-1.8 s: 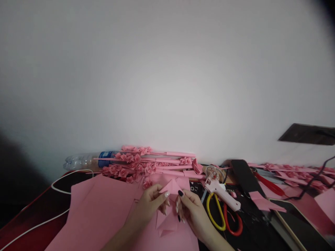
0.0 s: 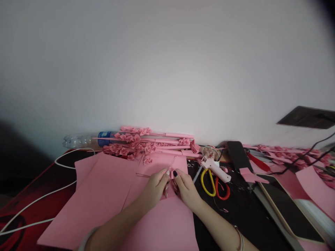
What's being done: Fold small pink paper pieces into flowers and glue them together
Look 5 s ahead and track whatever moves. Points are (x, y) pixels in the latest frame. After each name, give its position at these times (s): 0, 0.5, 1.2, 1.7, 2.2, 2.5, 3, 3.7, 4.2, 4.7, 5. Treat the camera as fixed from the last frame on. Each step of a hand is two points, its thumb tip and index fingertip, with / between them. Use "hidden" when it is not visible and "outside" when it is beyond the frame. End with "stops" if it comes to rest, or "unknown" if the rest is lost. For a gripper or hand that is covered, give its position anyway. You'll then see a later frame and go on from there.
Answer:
left hand: (171, 171)/(170, 182) (170, 175)/(171, 184) (170, 177)/(172, 182) (166, 169)/(171, 171) (169, 170)/(172, 169) (166, 167)/(168, 161) (166, 169)/(165, 159) (173, 175)/(172, 167) (170, 171)/(169, 174) stops
right hand: (174, 173)/(175, 184) (174, 176)/(173, 186) (173, 179)/(171, 185) (173, 175)/(167, 178) (173, 172)/(177, 180) (170, 173)/(174, 179) (171, 174)/(175, 183) (174, 170)/(175, 178) stops

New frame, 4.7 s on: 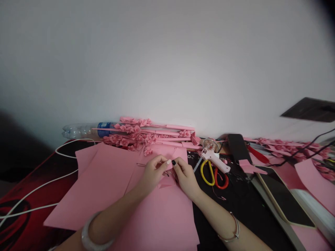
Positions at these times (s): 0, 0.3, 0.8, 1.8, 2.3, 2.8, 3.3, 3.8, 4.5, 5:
left hand: (171, 161)/(168, 166) (172, 162)/(170, 165) (176, 170)/(171, 164) (173, 161)/(168, 168) (174, 165)/(169, 169) (169, 157)/(165, 167) (169, 157)/(164, 167) (170, 160)/(169, 162) (173, 164)/(172, 163) (174, 167)/(174, 161)
right hand: (173, 163)/(173, 169) (174, 162)/(174, 169) (172, 164)/(175, 173) (176, 160)/(181, 171) (174, 162)/(177, 173) (173, 164)/(176, 175) (174, 164)/(176, 174) (172, 170)/(170, 163) (172, 163)/(175, 169) (173, 162)/(176, 167)

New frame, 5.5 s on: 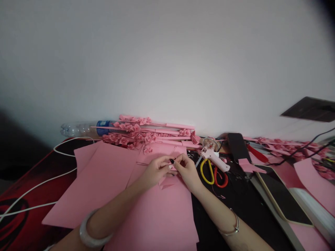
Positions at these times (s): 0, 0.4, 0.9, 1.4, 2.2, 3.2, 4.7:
left hand: (175, 165)/(175, 160) (176, 166)/(175, 160) (176, 167)/(174, 158) (175, 167)/(174, 158) (175, 167)/(173, 157) (178, 170)/(175, 159) (171, 160)/(171, 155)
right hand: (173, 161)/(176, 164) (174, 159)/(177, 164) (173, 160)/(175, 165) (173, 161)/(174, 165) (173, 160)/(174, 164) (172, 161)/(172, 170) (178, 157)/(180, 167)

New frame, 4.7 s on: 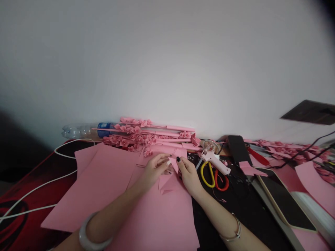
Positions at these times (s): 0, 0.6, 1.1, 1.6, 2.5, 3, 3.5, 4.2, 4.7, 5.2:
small folded pink paper piece: (173, 164) (168, 159) (170, 163) (169, 162) (169, 162) (167, 162) (167, 161) (169, 164) stops
left hand: (171, 162)/(171, 158) (170, 160)/(169, 162) (174, 164)/(172, 165) (171, 163)/(171, 167) (170, 159)/(171, 163) (169, 158)/(169, 165) (169, 159)/(171, 161) (172, 163)/(172, 168) (169, 161)/(172, 164) (171, 162)/(172, 164)
right hand: (178, 159)/(180, 170) (173, 164)/(172, 165) (176, 165)/(170, 154) (178, 163)/(172, 158) (177, 165)/(170, 161) (177, 167)/(169, 161) (176, 169)/(168, 161) (177, 166)/(173, 167) (174, 169)/(167, 164) (178, 165)/(172, 165)

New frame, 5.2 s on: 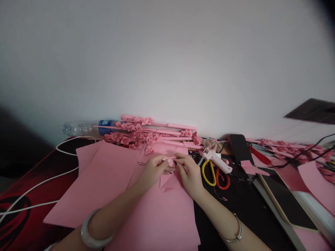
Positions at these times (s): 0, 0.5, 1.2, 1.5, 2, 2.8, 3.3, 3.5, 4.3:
left hand: (173, 160)/(174, 162) (173, 161)/(174, 164) (172, 160)/(172, 163) (172, 160)/(172, 164) (174, 162)/(174, 159) (177, 168)/(174, 158) (177, 167)/(174, 159) (176, 164)/(175, 159) (177, 168)/(175, 161)
right hand: (180, 163)/(174, 163) (179, 164)/(172, 164) (177, 168)/(169, 164) (178, 170)/(169, 165) (181, 170)/(171, 162) (177, 160)/(181, 171) (177, 162)/(181, 172) stops

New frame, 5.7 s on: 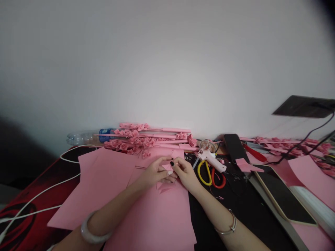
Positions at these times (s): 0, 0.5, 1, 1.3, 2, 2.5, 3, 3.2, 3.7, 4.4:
left hand: (174, 171)/(172, 161) (169, 162)/(167, 165) (172, 166)/(173, 162) (172, 168)/(172, 161) (174, 169)/(175, 161) (172, 166)/(174, 161) (174, 168)/(175, 161) (174, 169)/(176, 162) stops

